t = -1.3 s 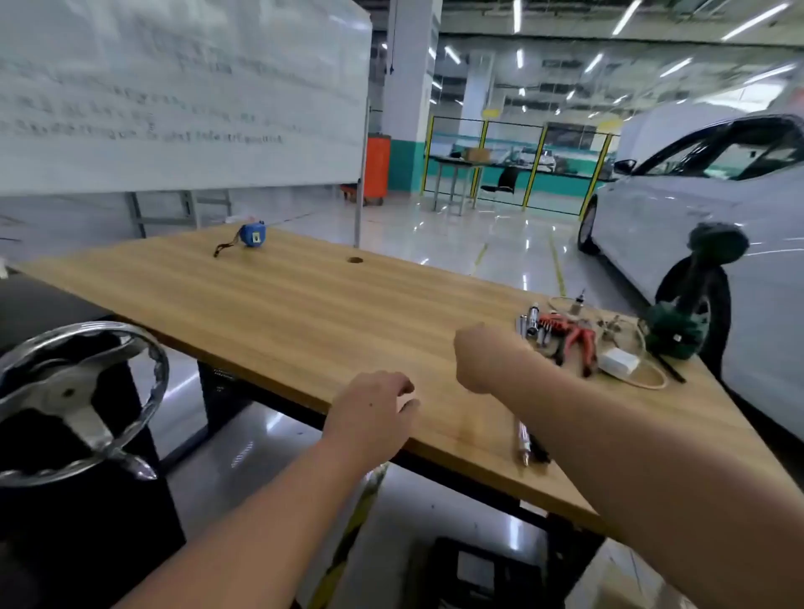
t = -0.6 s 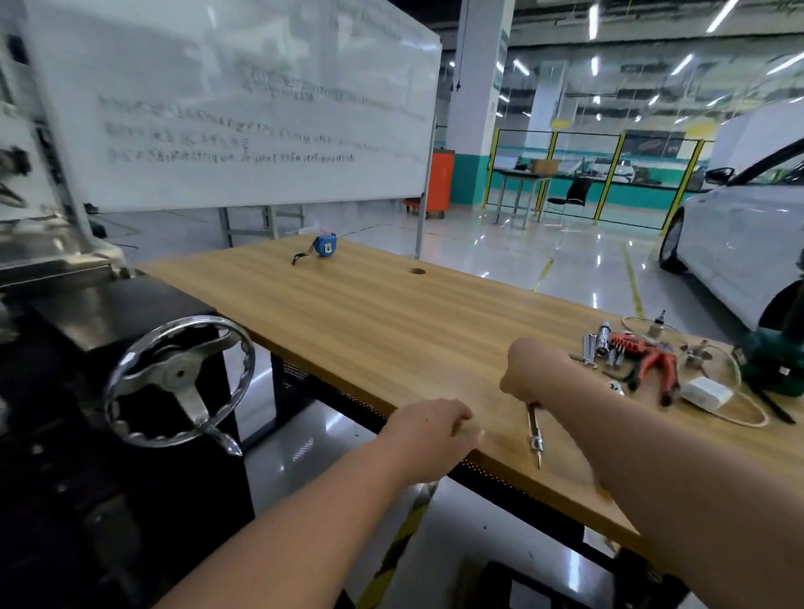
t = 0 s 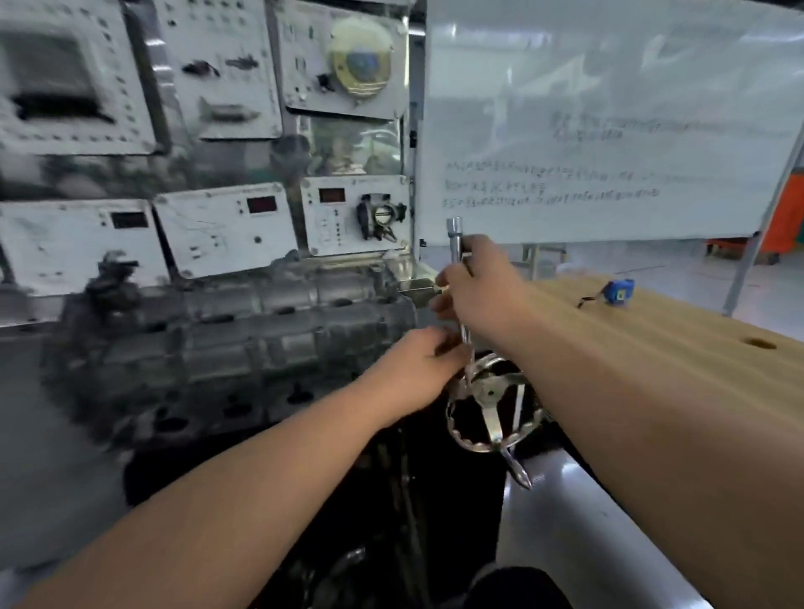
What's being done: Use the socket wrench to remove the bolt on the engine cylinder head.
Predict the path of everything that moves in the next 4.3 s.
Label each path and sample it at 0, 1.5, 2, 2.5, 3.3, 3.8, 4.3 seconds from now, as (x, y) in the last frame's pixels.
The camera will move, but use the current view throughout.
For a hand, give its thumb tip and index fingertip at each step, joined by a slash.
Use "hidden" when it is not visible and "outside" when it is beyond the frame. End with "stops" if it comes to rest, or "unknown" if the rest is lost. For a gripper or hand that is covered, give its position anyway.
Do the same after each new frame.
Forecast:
long chrome socket wrench extension: (461, 291) (353, 205) (349, 206) (350, 209) (350, 210) (349, 205) (352, 201)
left hand: (465, 347)/(459, 367) (357, 238)/(347, 255) (358, 241)/(358, 254) (361, 239)/(361, 250) (358, 238)/(361, 244) stops
right hand: (453, 264)/(451, 251) (347, 151)/(347, 174) (339, 155)/(336, 175) (346, 139)/(348, 172) (353, 172)/(346, 175) (346, 188)/(345, 191) (345, 190)/(348, 190)

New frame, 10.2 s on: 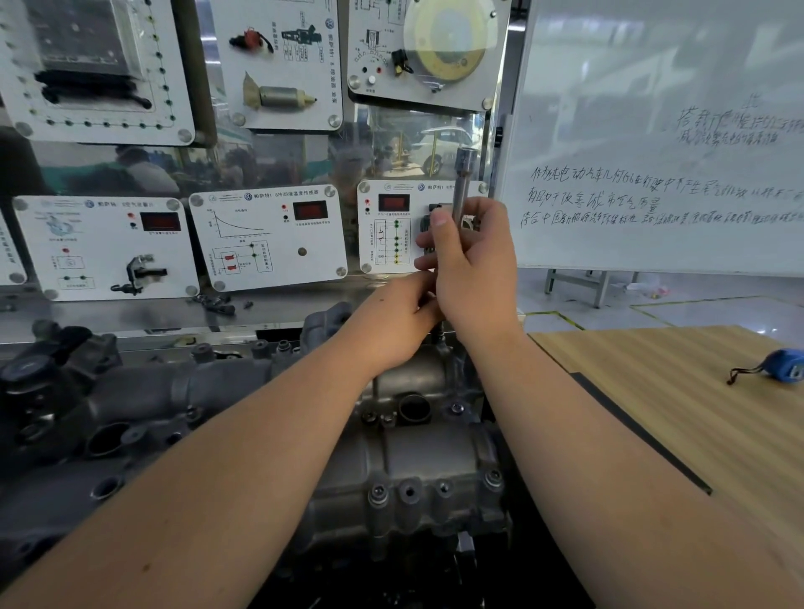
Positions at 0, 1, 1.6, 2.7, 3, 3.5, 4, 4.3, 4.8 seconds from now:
left hand: (444, 296)/(457, 296) (443, 297)/(456, 296) (444, 292)/(454, 300) (442, 294)/(450, 307) (432, 301)/(448, 302) (428, 298)/(441, 305) (434, 297)/(450, 296) (431, 300)/(445, 313) (440, 297)/(449, 309)
right hand: (443, 206)/(447, 207) (448, 206)/(446, 211) (452, 201)/(441, 211) (445, 204)/(439, 209) (442, 208)/(437, 217) (440, 210)/(427, 229) (440, 217)/(431, 222) (435, 214)/(430, 216) (436, 212)/(437, 210)

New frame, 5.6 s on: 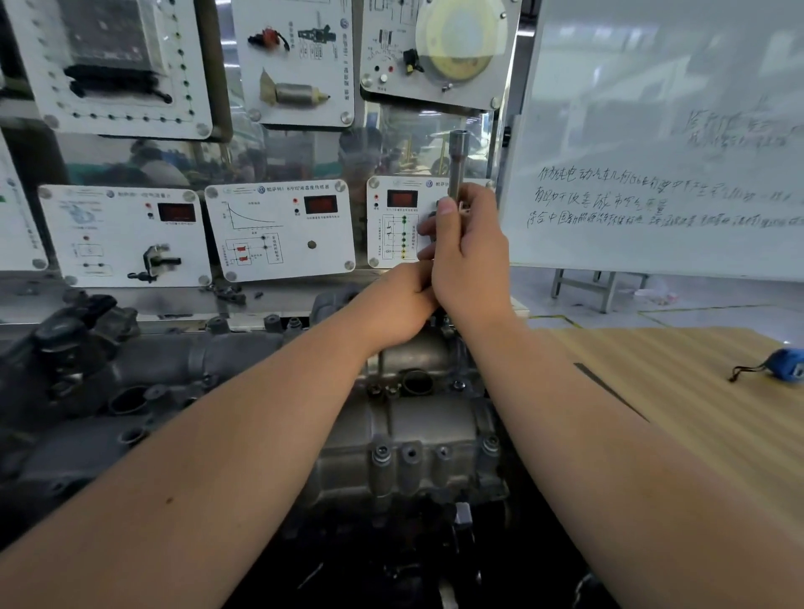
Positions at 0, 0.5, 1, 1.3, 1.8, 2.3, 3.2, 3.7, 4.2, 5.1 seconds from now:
long chrome socket wrench extension: (452, 221) (454, 221) (460, 218) (453, 219) (455, 221) (471, 222) (466, 220) stops
left hand: (436, 285)/(451, 296) (444, 282)/(461, 285) (445, 280)/(467, 275) (441, 280)/(456, 276) (442, 284)/(456, 285) (451, 282)/(469, 296) (452, 284)/(470, 278) stops
right hand: (447, 201)/(443, 199) (448, 196)/(445, 193) (450, 195)/(437, 213) (447, 203)/(443, 214) (442, 203)/(443, 218) (461, 208)/(446, 228) (455, 213)/(449, 222) (449, 214)/(458, 209) (450, 218)/(441, 227) (451, 211)/(460, 205)

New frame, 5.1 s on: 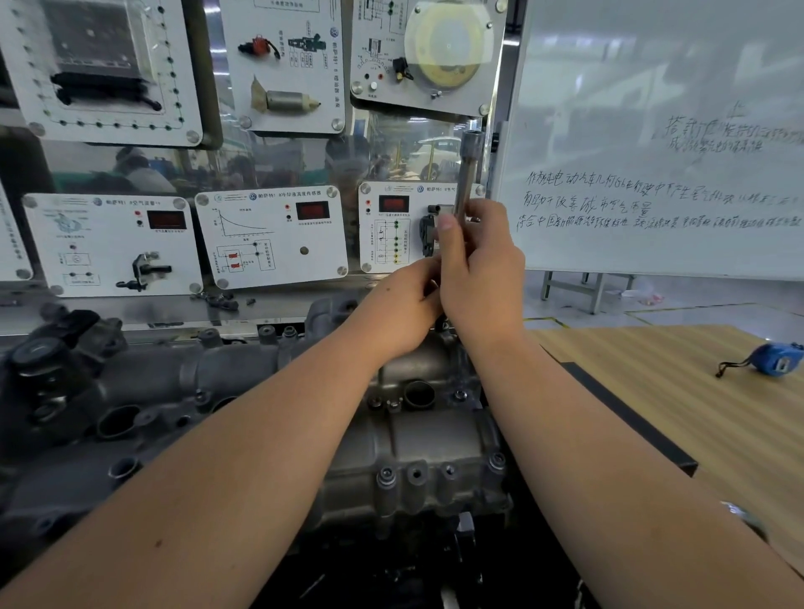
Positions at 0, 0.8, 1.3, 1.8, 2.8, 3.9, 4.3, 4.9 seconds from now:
right hand: (446, 215)/(454, 208) (452, 216)/(452, 211) (454, 212)/(448, 216) (453, 211)/(460, 203) (450, 214)/(453, 210) (458, 212)/(451, 216) (456, 214)/(448, 218) (443, 211)/(439, 227)

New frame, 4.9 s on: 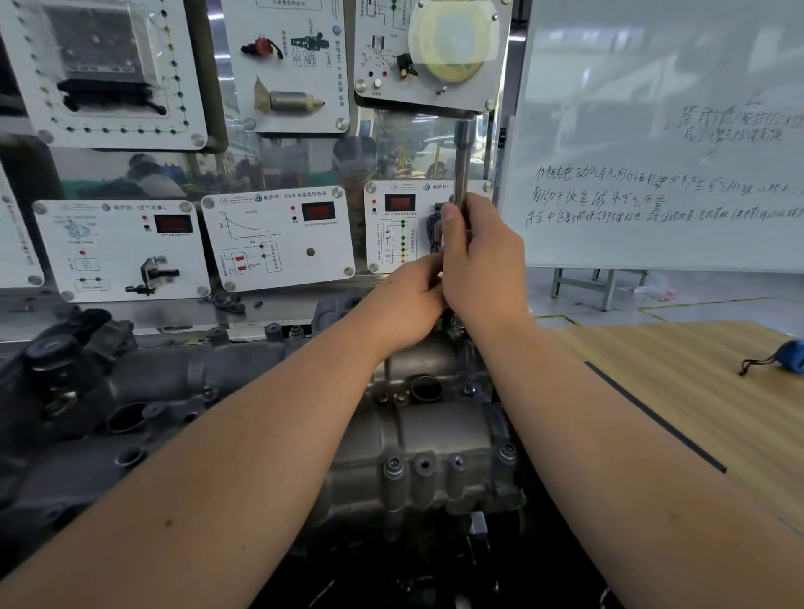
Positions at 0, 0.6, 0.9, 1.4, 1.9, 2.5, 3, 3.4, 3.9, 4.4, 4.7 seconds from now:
right hand: (451, 206)/(446, 224) (456, 204)/(449, 206) (449, 205)/(455, 203) (452, 206)/(456, 204) (452, 205)/(452, 210) (458, 206)/(448, 222) (461, 203)/(451, 208) (462, 204)/(452, 211) (457, 205)/(449, 210) (455, 203)/(452, 205) (463, 205)/(449, 226)

